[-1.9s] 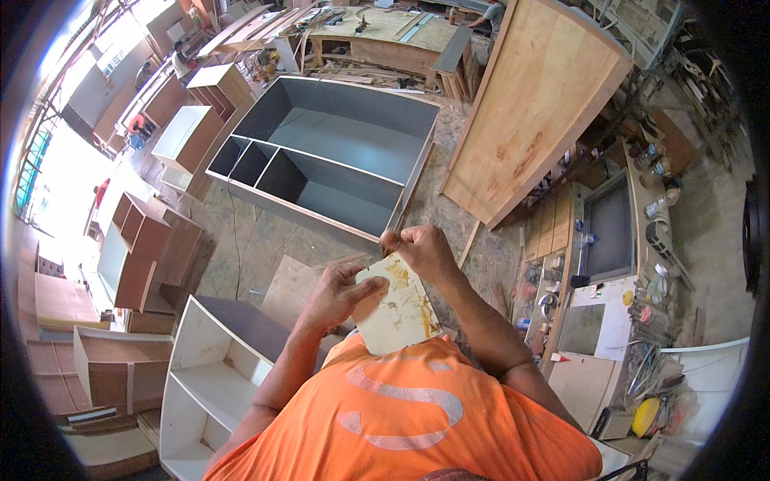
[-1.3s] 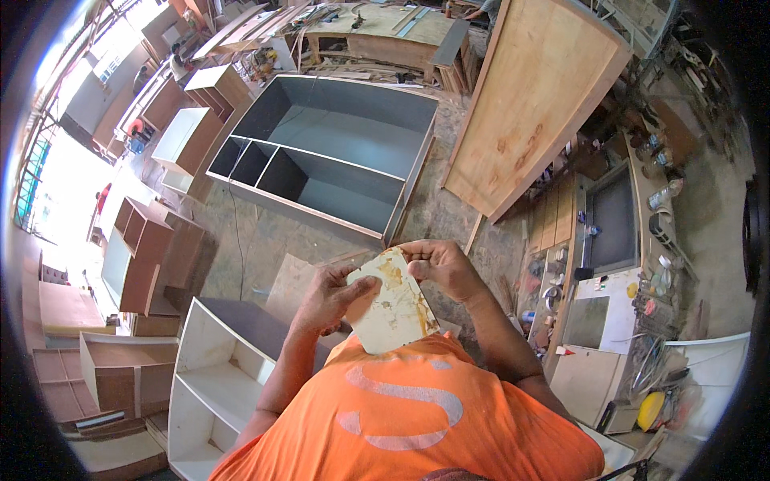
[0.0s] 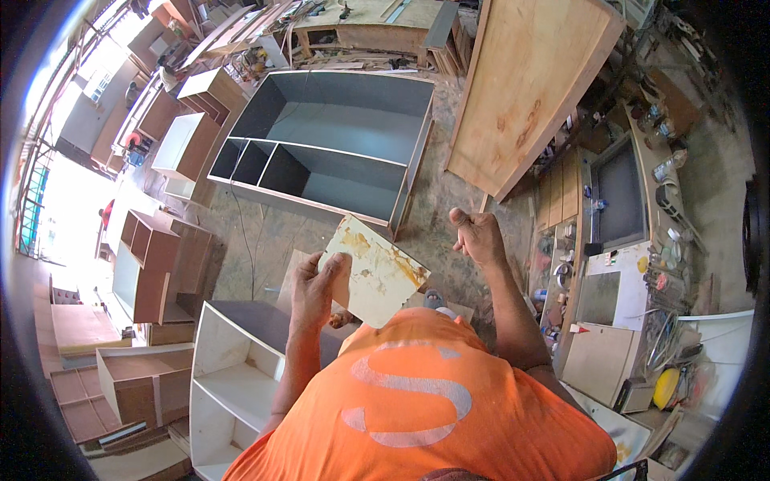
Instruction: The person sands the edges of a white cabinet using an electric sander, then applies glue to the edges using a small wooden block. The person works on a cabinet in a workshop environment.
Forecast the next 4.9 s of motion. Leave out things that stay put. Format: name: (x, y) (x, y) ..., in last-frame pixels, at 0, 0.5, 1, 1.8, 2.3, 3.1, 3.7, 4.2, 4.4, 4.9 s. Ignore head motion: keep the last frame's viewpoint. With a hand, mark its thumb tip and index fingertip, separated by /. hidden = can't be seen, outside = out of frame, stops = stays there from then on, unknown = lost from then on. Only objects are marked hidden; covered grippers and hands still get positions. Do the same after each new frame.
glue-stained cream square spreader board: (373, 272) (367, 264) (373, 261) (370, 256) (352, 257) (364, 278) (371, 284) (374, 280) stops
left hand: (338, 256)/(343, 255) (332, 253)/(336, 254) (335, 253)/(342, 255) (340, 251)/(344, 244) (313, 241)/(321, 248) (333, 260)/(339, 263) (341, 269)/(345, 270) (348, 263)/(350, 262) stops
right hand: (451, 211)/(459, 239) (429, 241)/(430, 224) (471, 192)/(465, 210) (375, 228)/(382, 222) (445, 187)/(444, 198) (366, 252)/(394, 260) (395, 279)/(405, 284) (377, 267)/(405, 273) (395, 283)/(409, 287) (376, 266)/(416, 270)

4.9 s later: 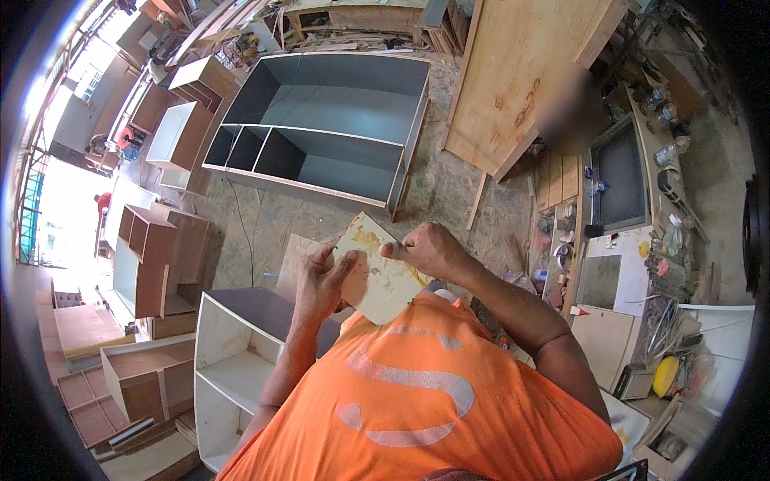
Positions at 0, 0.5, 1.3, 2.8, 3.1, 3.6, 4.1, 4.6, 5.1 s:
glue-stained cream square spreader board: (380, 269) (375, 271) (274, 271) (309, 294) (320, 281) (324, 275) (321, 273) (334, 273) (312, 242)
left hand: (354, 254)/(353, 254) (343, 259)/(346, 260) (276, 250)/(287, 259) (353, 259)/(346, 293) (361, 272)/(356, 296) (351, 270)/(348, 289) (340, 264)/(339, 281) (340, 261)/(339, 277) (339, 254)/(363, 254)
right hand: (382, 257)/(422, 259) (412, 265)/(404, 253) (489, 176)/(490, 201) (297, 251)/(309, 241) (321, 246)/(329, 242) (333, 228)/(334, 230) (336, 223)/(331, 227) (343, 222)/(336, 226) (336, 213)/(337, 214)

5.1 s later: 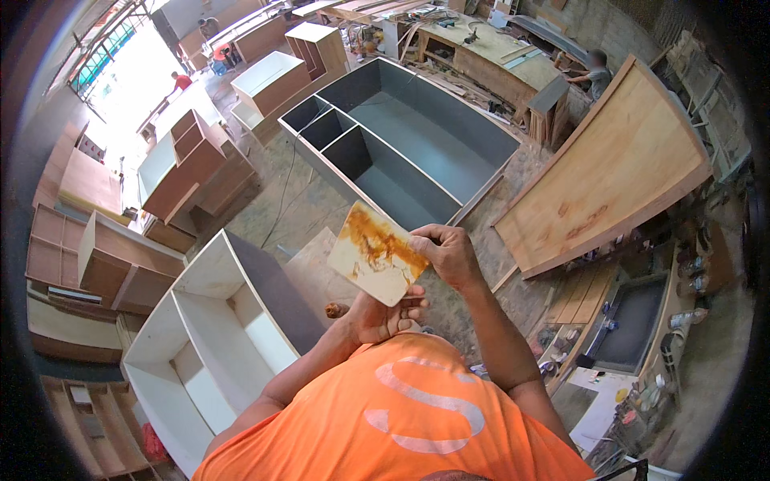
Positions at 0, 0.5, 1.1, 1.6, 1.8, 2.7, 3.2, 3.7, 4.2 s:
glue-stained cream square spreader board: (378, 253) (370, 254) (372, 251) (376, 249) (376, 249) (385, 258) (422, 252) (430, 264) (414, 276)
left hand: (391, 275)/(413, 285) (331, 263)/(349, 250) (359, 262)/(364, 259) (358, 256)/(365, 251) (361, 257)/(367, 253) (376, 252)/(375, 248) (410, 252)/(405, 251) (418, 264)/(417, 263) (413, 278)/(413, 278)
right hand: (414, 241)/(412, 241) (406, 250)/(410, 259) (401, 239)/(415, 259) (422, 255)/(419, 243) (421, 256)/(419, 247) (410, 268)/(417, 270) (456, 271)/(456, 267) (465, 280)/(465, 277) (447, 284)/(454, 283)

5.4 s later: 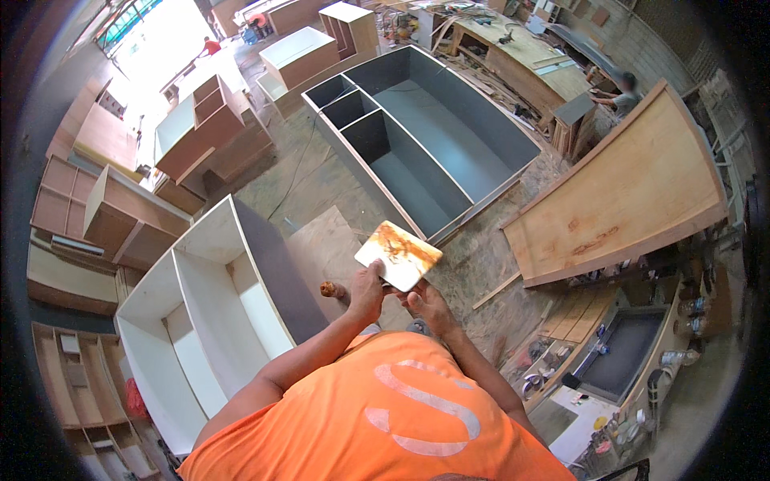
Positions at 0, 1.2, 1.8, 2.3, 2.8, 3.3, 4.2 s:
glue-stained cream square spreader board: (398, 255) (419, 256) (413, 256) (407, 257) (383, 270) (405, 287) (402, 277)
left hand: (379, 261)/(391, 264) (412, 275)/(407, 269) (399, 270)/(402, 277) (363, 302)/(365, 292) (349, 332)/(344, 333) (358, 302)/(334, 305) (351, 297)/(334, 296)
right hand: (410, 292)/(403, 282) (432, 273)/(426, 264) (430, 277)/(425, 261) (417, 267)/(416, 261) (393, 268)/(393, 265) (408, 283)/(410, 282) (405, 271)/(403, 275)

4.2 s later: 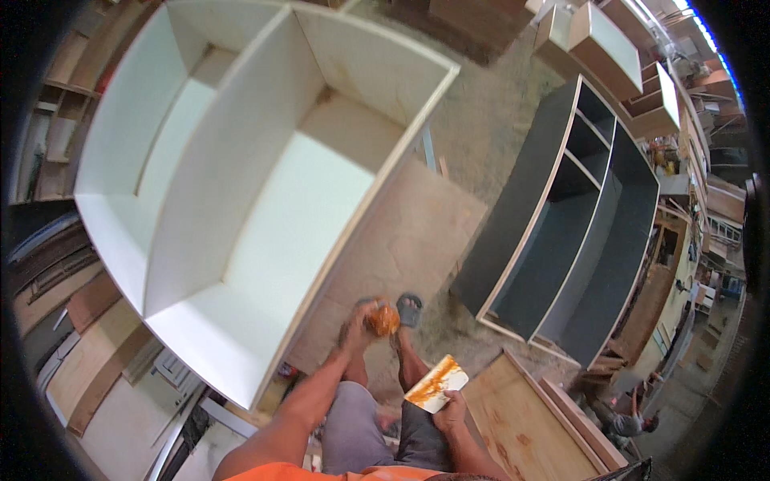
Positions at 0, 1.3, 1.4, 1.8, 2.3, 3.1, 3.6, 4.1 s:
glue-stained cream square spreader board: (437, 384) (332, 241) (320, 225) (132, 87) (161, 42) (220, 98) (328, 227) outside
plastic bottle of amber glue: (381, 319) (69, 369) (64, 366) (57, 319) (71, 269) (120, 189) (165, 225) (138, 128)
left hand: (386, 331)/(376, 305) (125, 406)/(53, 294) (123, 402)/(48, 294) (124, 358)/(47, 268) (141, 329)/(68, 235) (175, 224)/(121, 169) (206, 222)/(166, 208) (160, 123)/(128, 146)
right hand: (447, 392)/(439, 378) (376, 246)/(335, 231) (369, 229)/(333, 210) (161, 10)/(169, 37) outside/(180, 14) (247, 33)/(225, 78) (345, 173)/(327, 184) outside

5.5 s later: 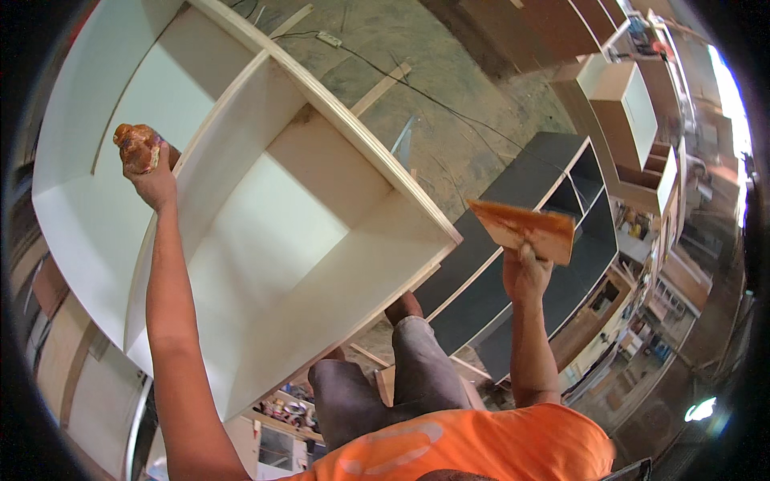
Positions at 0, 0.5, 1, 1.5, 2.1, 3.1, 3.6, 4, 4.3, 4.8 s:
glue-stained cream square spreader board: (525, 231) (442, 283) (445, 271) (454, 268) (458, 263) (465, 261) (468, 259) (446, 278) (446, 276) (442, 293)
plastic bottle of amber glue: (144, 149) (75, 234) (182, 349) (265, 345) (282, 341) stops
left hand: (165, 143)/(128, 160) (72, 235)/(48, 238) (187, 357)/(158, 350) (281, 349)/(244, 339) (300, 342)/(267, 333) stops
right hand: (523, 246)/(527, 222) (441, 297)/(439, 294) (445, 289)/(441, 284) (454, 284)/(449, 279) (460, 279)/(454, 273) (467, 276)/(460, 269) (468, 275)/(461, 267) (450, 294)/(442, 285) (451, 293)/(440, 284) (444, 306)/(434, 297)

